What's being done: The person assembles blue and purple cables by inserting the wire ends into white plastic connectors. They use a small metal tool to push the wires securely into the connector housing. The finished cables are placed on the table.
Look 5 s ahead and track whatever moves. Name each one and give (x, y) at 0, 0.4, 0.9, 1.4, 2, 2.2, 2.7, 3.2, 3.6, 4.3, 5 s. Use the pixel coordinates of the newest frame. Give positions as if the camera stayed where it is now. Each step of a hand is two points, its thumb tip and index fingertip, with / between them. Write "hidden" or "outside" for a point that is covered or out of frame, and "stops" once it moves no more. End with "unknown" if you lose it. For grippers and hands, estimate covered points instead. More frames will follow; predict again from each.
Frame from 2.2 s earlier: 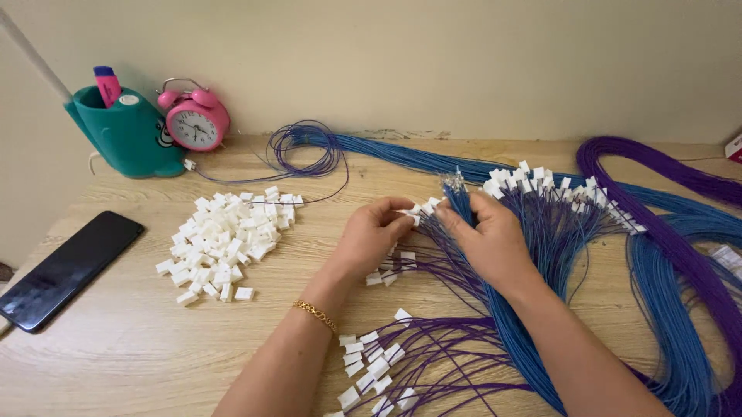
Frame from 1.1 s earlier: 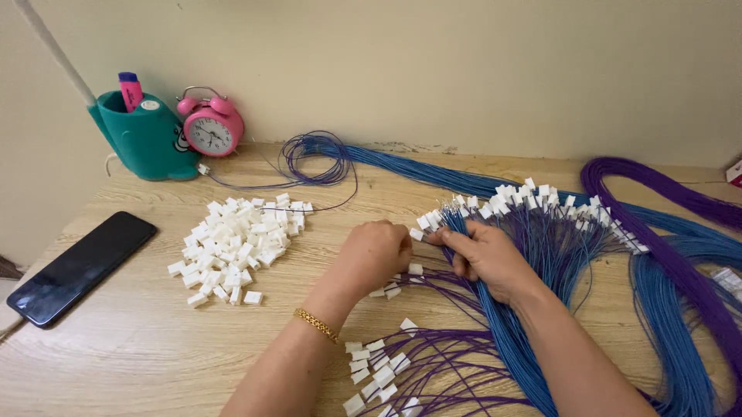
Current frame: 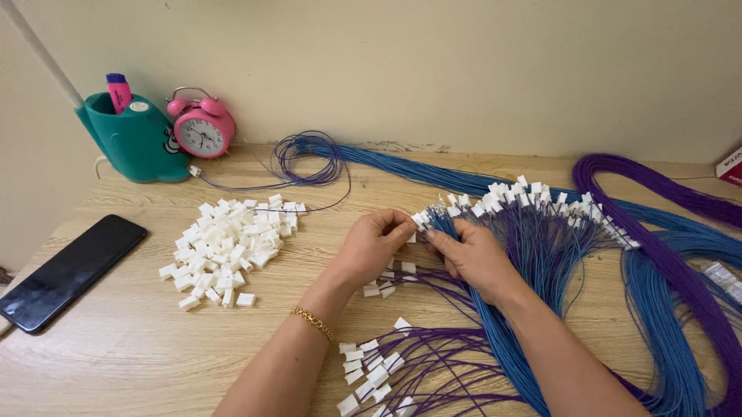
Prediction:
left hand: (411, 227)/(413, 229) (404, 224)/(410, 226) (406, 224)/(411, 222) (413, 226)/(412, 220) (417, 227)/(413, 219) (418, 229)/(413, 222) (403, 233)/(405, 227) (393, 256)/(393, 251) (405, 241)/(411, 232) (413, 234)/(419, 230) (401, 237)/(409, 228)
right hand: (428, 230)/(439, 247) (429, 231)/(434, 239) (429, 237)/(432, 236) (428, 239)/(432, 238) (428, 234)/(435, 244) (438, 229)/(446, 238) (430, 244)/(431, 244) (427, 238)/(432, 255) (418, 243)/(428, 260) (427, 235)/(440, 253) (431, 236)/(440, 250)

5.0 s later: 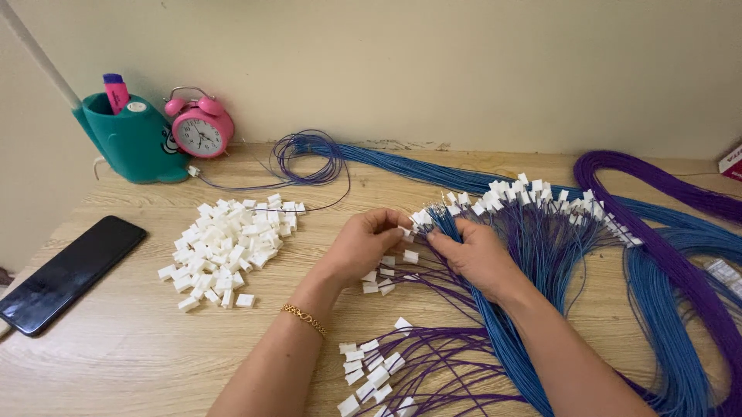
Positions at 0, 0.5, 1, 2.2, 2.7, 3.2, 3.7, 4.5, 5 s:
purple wire with white connector: (410, 257) (410, 257) (410, 257) (410, 257) (410, 257) (411, 258) (415, 243) stops
left hand: (401, 235)/(409, 226) (404, 234)/(410, 220) (402, 235)/(409, 216) (411, 240)/(417, 218) (410, 244)/(415, 223) (409, 264)/(416, 252) (412, 240)/(420, 238) stops
right hand: (431, 235)/(440, 249) (433, 234)/(438, 245) (429, 231)/(433, 243) (425, 233)/(439, 249) (420, 242)/(423, 247) (425, 229)/(431, 244) stops

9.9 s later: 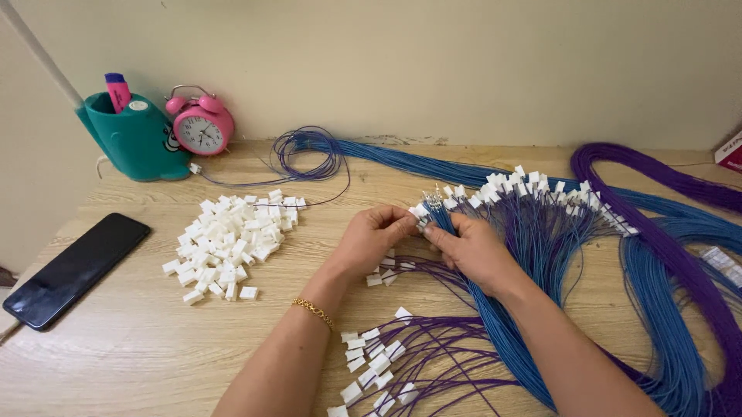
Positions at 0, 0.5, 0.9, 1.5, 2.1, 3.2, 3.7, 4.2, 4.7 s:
bundle of blue wires: (500, 321) (495, 321) (523, 318) (515, 318) (515, 328) (503, 325) (507, 325) stops
bunch of blue and purple cables with connectors: (538, 226) (538, 226) (561, 220) (552, 222) stops
purple wire with white connector: (421, 225) (410, 223) (468, 206) (446, 207) stops
purple wire with white connector: hidden hidden hidden hidden hidden hidden hidden (420, 243) (431, 222)
left hand: (414, 220)/(415, 220) (400, 249)/(399, 243) (396, 263)/(396, 255) (405, 248)/(418, 245) (446, 273)/(436, 268) (440, 260)/(449, 263) (423, 266)/(441, 247) (426, 221)/(437, 224) (436, 245)/(442, 219)
right hand: (428, 228)/(439, 245) (425, 231)/(433, 243) (478, 212)/(484, 225) (456, 219)/(465, 231) (454, 218)/(461, 225) stops

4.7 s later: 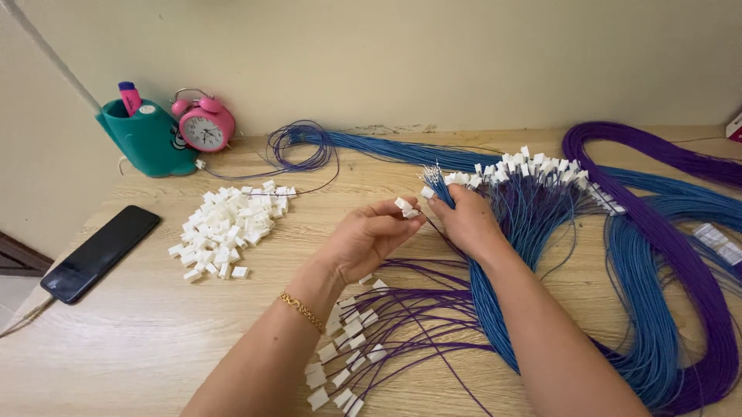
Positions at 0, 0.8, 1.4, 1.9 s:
bundle of blue wires: (488, 308) (487, 302) (485, 290) (479, 288)
purple wire with white connector: (428, 192) (425, 191) (416, 191) (410, 191)
left hand: (407, 226)/(415, 202) (402, 215)/(403, 199) (404, 193)/(409, 194) (402, 187)/(405, 202)
right hand: (432, 200)/(443, 209) (435, 194)/(444, 210) (430, 199)/(438, 210) (424, 201)/(426, 206)

